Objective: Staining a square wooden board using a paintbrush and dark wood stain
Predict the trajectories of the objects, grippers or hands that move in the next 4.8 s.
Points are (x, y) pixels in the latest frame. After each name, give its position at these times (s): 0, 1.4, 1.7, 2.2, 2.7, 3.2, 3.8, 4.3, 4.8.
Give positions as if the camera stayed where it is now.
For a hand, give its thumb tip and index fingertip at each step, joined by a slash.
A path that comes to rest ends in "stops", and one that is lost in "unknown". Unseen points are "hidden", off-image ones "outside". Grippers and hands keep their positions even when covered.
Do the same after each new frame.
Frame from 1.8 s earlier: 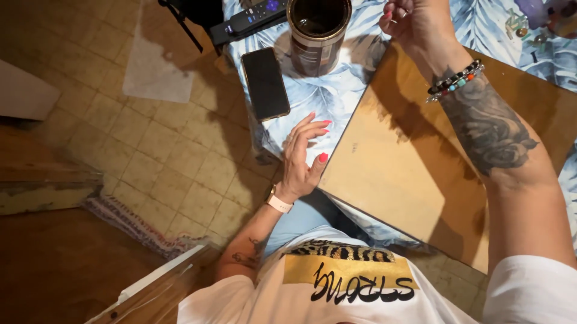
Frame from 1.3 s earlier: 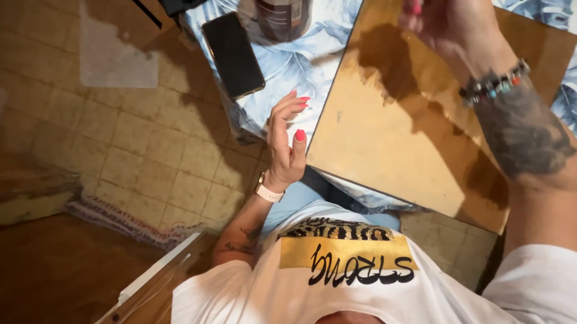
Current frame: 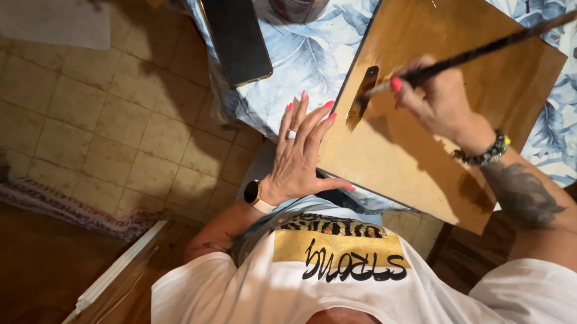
long black-handled paintbrush: (460, 59) (414, 111) (393, 184) (427, 78) (394, 191) (420, 93) (427, 49) (433, 24) (436, 78)
left hand: (355, 190)/(333, 116) (349, 187)/(321, 115) (342, 187)/(319, 114) (346, 187)/(319, 117) (338, 185)/(316, 119) (347, 187)/(320, 118) stops
right hand: (395, 80)/(395, 82) (378, 100)/(381, 108) (353, 162)/(353, 154) (378, 89)/(383, 86) (348, 165)/(347, 153) (368, 109)/(371, 110) (390, 59)/(395, 65) (407, 31)/(410, 46) (388, 71)/(393, 75)

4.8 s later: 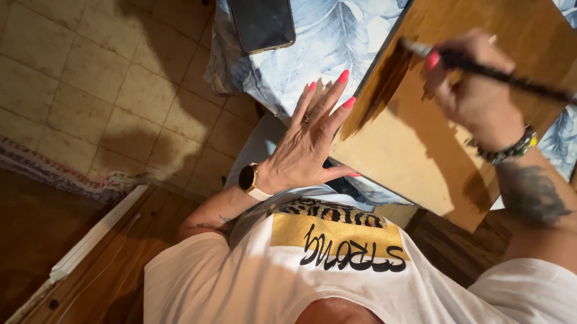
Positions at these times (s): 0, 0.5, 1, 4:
long black-handled paintbrush: (487, 70) (477, 88) (474, 112) (505, 144)
left hand: (362, 179)/(353, 101) (364, 180)/(355, 102) (367, 181)/(360, 101) (383, 201)/(403, 187)
right hand: (431, 54)/(435, 58) (422, 91)/(420, 90) (429, 96)/(432, 96) (436, 133)/(436, 137)

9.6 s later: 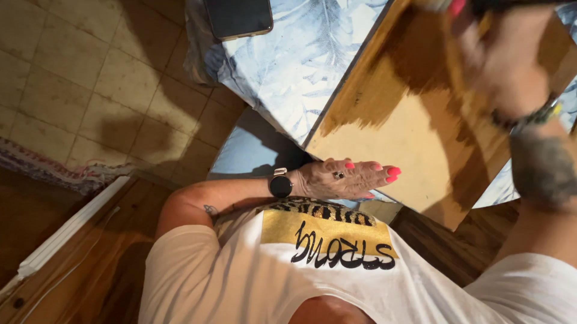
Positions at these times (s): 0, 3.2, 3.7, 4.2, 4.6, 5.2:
long black-handled paintbrush: (505, 3) (514, 42) (509, 39) (503, 35) (436, 171) (396, 125)
left hand: (376, 197)/(397, 180) (360, 196)/(381, 192) (358, 184)/(382, 187) (367, 197)/(394, 187) (361, 197)/(390, 201) (343, 211)/(368, 219)
right hand: (450, 27)/(452, 23) (445, 53)/(448, 48) unknown

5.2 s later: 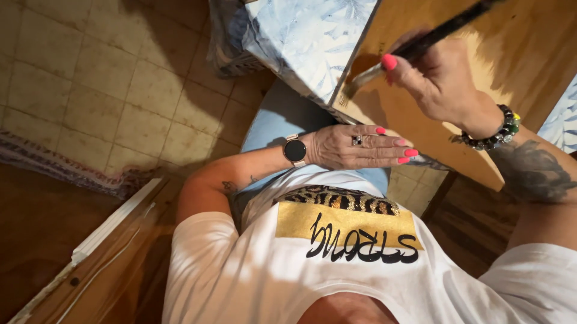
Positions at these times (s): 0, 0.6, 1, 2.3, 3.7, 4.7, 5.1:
long black-handled paintbrush: (428, 39) (424, 44) (418, 49) (431, 162) (420, 140) (419, 153) (427, 118)
left hand: (378, 155)/(405, 158) (377, 156)/(406, 155) (368, 154)/(403, 153) (375, 151)/(394, 159) (370, 151)/(397, 153) (373, 150)/(392, 151) (373, 154)/(403, 157)
right hand: (389, 60)/(388, 71) (384, 66)/(383, 79) (379, 66)/(383, 84) (370, 136)/(374, 150) (377, 101)/(385, 123) (355, 131)/(378, 150) (384, 104)/(395, 103)

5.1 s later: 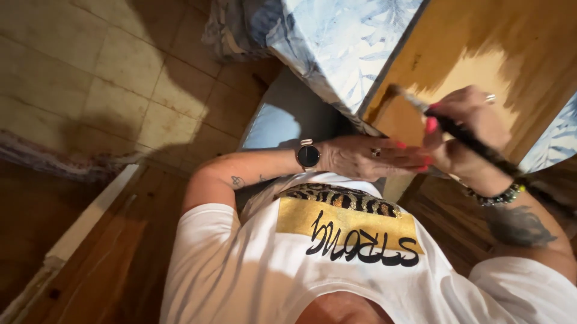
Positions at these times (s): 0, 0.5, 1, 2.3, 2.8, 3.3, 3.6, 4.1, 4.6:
long black-handled paintbrush: (473, 144) (520, 61) (490, 113) (479, 152) (466, 202) (446, 195) (522, 101) (512, 132) (500, 147)
left hand: (392, 163)/(424, 170) (403, 178)/(431, 180) (418, 181)/(442, 191) (401, 174)/(427, 183) (395, 166)/(411, 176) (416, 172)/(414, 177) (409, 177)/(435, 180) (407, 175)/(432, 180) (402, 172)/(427, 176)
right hand: (429, 125)/(436, 123) (469, 60)/(459, 80) (417, 119)/(417, 109) (421, 126)/(420, 131) (405, 172)/(422, 168) (415, 173)/(417, 164) (458, 83)/(452, 97) (441, 100)/(447, 116) (424, 116)/(435, 145)

